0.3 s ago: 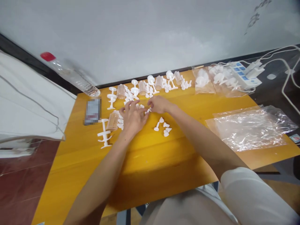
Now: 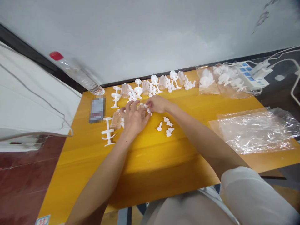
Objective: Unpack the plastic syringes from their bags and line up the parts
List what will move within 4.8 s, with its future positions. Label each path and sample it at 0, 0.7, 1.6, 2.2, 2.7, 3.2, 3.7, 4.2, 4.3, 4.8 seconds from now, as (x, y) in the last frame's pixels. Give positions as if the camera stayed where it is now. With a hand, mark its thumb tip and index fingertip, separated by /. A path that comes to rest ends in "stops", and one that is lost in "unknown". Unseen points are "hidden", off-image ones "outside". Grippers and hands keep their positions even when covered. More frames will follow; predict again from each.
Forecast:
white cone nozzle: (169, 124) (169, 124) (169, 124) (169, 124) (169, 124) (169, 124) (169, 124) (154, 114) (153, 115) (155, 118)
white cone nozzle: (169, 134) (169, 134) (169, 134) (169, 134) (170, 140) (155, 122) (152, 118) hidden hidden hidden
white cone nozzle: (171, 130) (171, 130) hidden hidden (175, 119) (160, 114) (154, 113) hidden hidden hidden
long white nozzle: (160, 127) (160, 127) (171, 127) hidden hidden hidden hidden hidden hidden hidden
white cone nozzle: (166, 119) (162, 112) (157, 109) (149, 110) hidden hidden hidden hidden hidden hidden
left hand: (148, 113)/(146, 112) (162, 129)/(163, 125) (167, 127)/(171, 124) (150, 119)/(149, 118) (171, 141)/(174, 136) (154, 123)/(156, 121) (155, 128)/(157, 121) (159, 138)/(160, 131) (160, 139)/(162, 132) (169, 144)/(171, 138)
right hand: (152, 110)/(148, 107) (163, 116)/(160, 112) (159, 113)/(157, 109) (154, 113)/(150, 111) (180, 120)/(176, 120) (163, 115)/(161, 117) (178, 127)/(174, 124) (156, 118)/(155, 117) (155, 118)/(154, 116) (208, 92)/(209, 88)

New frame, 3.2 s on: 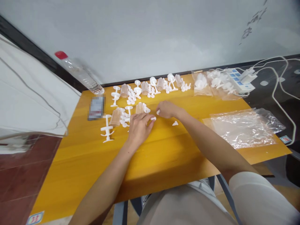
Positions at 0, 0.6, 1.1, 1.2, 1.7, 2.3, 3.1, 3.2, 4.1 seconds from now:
clear plastic bag: (202, 83) (202, 83) (202, 83) (202, 83) (200, 83) (193, 111) (151, 164) (150, 165) (165, 155)
white syringe plunger: hidden hidden hidden hidden hidden hidden (143, 161) (143, 165) (157, 153)
clear syringe barrel: hidden hidden hidden hidden hidden hidden (154, 174) (154, 177) (169, 165)
white cone nozzle: (175, 124) (175, 124) (152, 112) (151, 113) (153, 115) hidden hidden hidden hidden
white cone nozzle: (158, 112) (152, 111) hidden hidden hidden hidden hidden hidden hidden
long white nozzle: hidden hidden hidden hidden hidden hidden (153, 126) (160, 116) (187, 87)
white cone nozzle: hidden hidden hidden hidden hidden hidden (168, 187) (168, 191) (182, 176)
left hand: (152, 120)/(154, 118) (153, 124)/(154, 118) (157, 134)/(158, 127) (158, 134)/(159, 128) (166, 139)/(167, 134) (194, 110)/(188, 97) (137, 152)/(136, 152) (138, 152)/(138, 154) (153, 141)/(150, 139)
right hand: (161, 113)/(159, 116) (174, 125)/(170, 122) (154, 116)/(153, 115) (153, 116)/(152, 114) (202, 94)/(202, 90) (204, 93)/(197, 98) (153, 131)/(154, 128) (166, 116)/(165, 117) (185, 91)/(188, 89)

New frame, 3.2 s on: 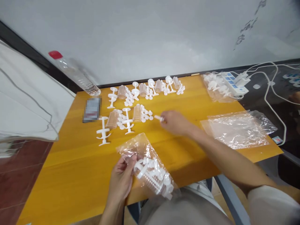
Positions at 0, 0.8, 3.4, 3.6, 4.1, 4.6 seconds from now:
clear plastic bag: (149, 167) (164, 157) (165, 144) (168, 145) (175, 148) (175, 148)
white syringe plunger: (142, 167) (156, 155) (144, 148) (106, 150) (136, 138) (151, 131)
clear syringe barrel: (153, 180) (168, 167) (170, 147) (143, 149) (165, 135) (171, 129)
long white nozzle: (159, 118) (185, 89) hidden hidden hidden hidden
white cone nozzle: (167, 194) (181, 178) (182, 145) (161, 148) hidden hidden
left hand: (136, 155)/(136, 156) (151, 143)/(148, 140) (117, 147)/(119, 146) (79, 141)/(77, 152) (120, 131)/(119, 136) (162, 138)/(155, 125)
right hand: (165, 117)/(163, 118) (183, 92)/(186, 90) (173, 153)/(180, 127) (174, 151)/(178, 129) (180, 134)/(179, 133) (182, 114)/(179, 126)

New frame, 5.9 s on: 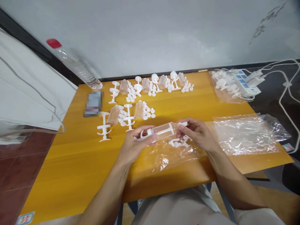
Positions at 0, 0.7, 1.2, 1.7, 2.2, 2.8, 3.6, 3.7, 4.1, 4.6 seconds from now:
clear plastic bag: (177, 152) (177, 152) (177, 152) (177, 152) (177, 152) (177, 152) (174, 151) (171, 152) (172, 150) (172, 145)
white syringe plunger: (149, 133) (143, 134) (129, 117) (146, 104) (151, 102) (160, 110) (157, 106) stops
clear syringe barrel: (165, 131) (162, 134) (143, 107) (158, 91) (164, 103) stops
white cone nozzle: (183, 124) (183, 130) (170, 99) hidden hidden hidden (169, 99) stops
left hand: (156, 135)/(154, 129) (150, 139)/(149, 131) (136, 116)/(131, 110) (153, 103)/(146, 96) (158, 103)/(154, 106) (160, 105)/(160, 106) (151, 162)/(153, 160) (153, 162)/(154, 160) (157, 157)/(159, 151) (155, 153)/(155, 144)
right hand: (179, 128)/(177, 126) (181, 135)/(178, 132) (171, 102)/(168, 101) (162, 82)/(165, 91) (162, 101)/(167, 101) (172, 101)/(168, 95) (187, 147)/(185, 135) (184, 152)/(183, 137) (186, 148)/(183, 134) (191, 139)/(192, 131)

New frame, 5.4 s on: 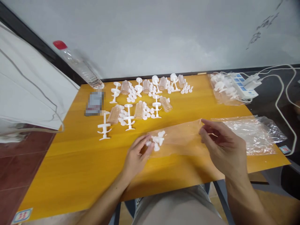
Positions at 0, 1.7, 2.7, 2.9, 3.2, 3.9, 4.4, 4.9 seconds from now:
clear plastic bag: (178, 137) hidden (243, 134) stops
white cone nozzle: hidden hidden (162, 137) (164, 137) (181, 111) hidden hidden (173, 104)
white cone nozzle: hidden hidden (149, 139) (149, 140) (147, 133) (174, 97) hidden hidden
left hand: (152, 145)/(152, 138) (168, 139)/(170, 135) (147, 145)/(151, 136) (148, 143)/(151, 140) (146, 136)/(149, 133) (175, 98)/(175, 96) (176, 100)/(176, 101) (153, 135)/(155, 136)

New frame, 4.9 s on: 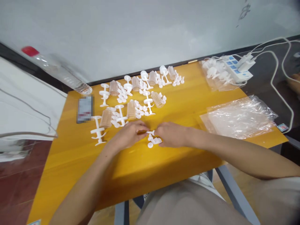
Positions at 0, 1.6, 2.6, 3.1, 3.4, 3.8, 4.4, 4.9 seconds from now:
white cone nozzle: (157, 141) (151, 137) (179, 111) (191, 101) (206, 87) (200, 89) (179, 101) (175, 105)
white cone nozzle: (150, 138) (145, 122) (169, 106) hidden hidden hidden hidden hidden
white cone nozzle: (150, 145) (150, 145) (164, 118) (169, 107) stops
left hand: (148, 133)/(150, 134) (144, 125)/(146, 124) unknown
right hand: (161, 140)/(160, 138) (154, 137)/(154, 139) (184, 105)/(181, 101) (194, 106)/(195, 107) (199, 93)/(208, 84) (198, 91)/(197, 90) (178, 104)/(178, 105) (177, 107)/(174, 106)

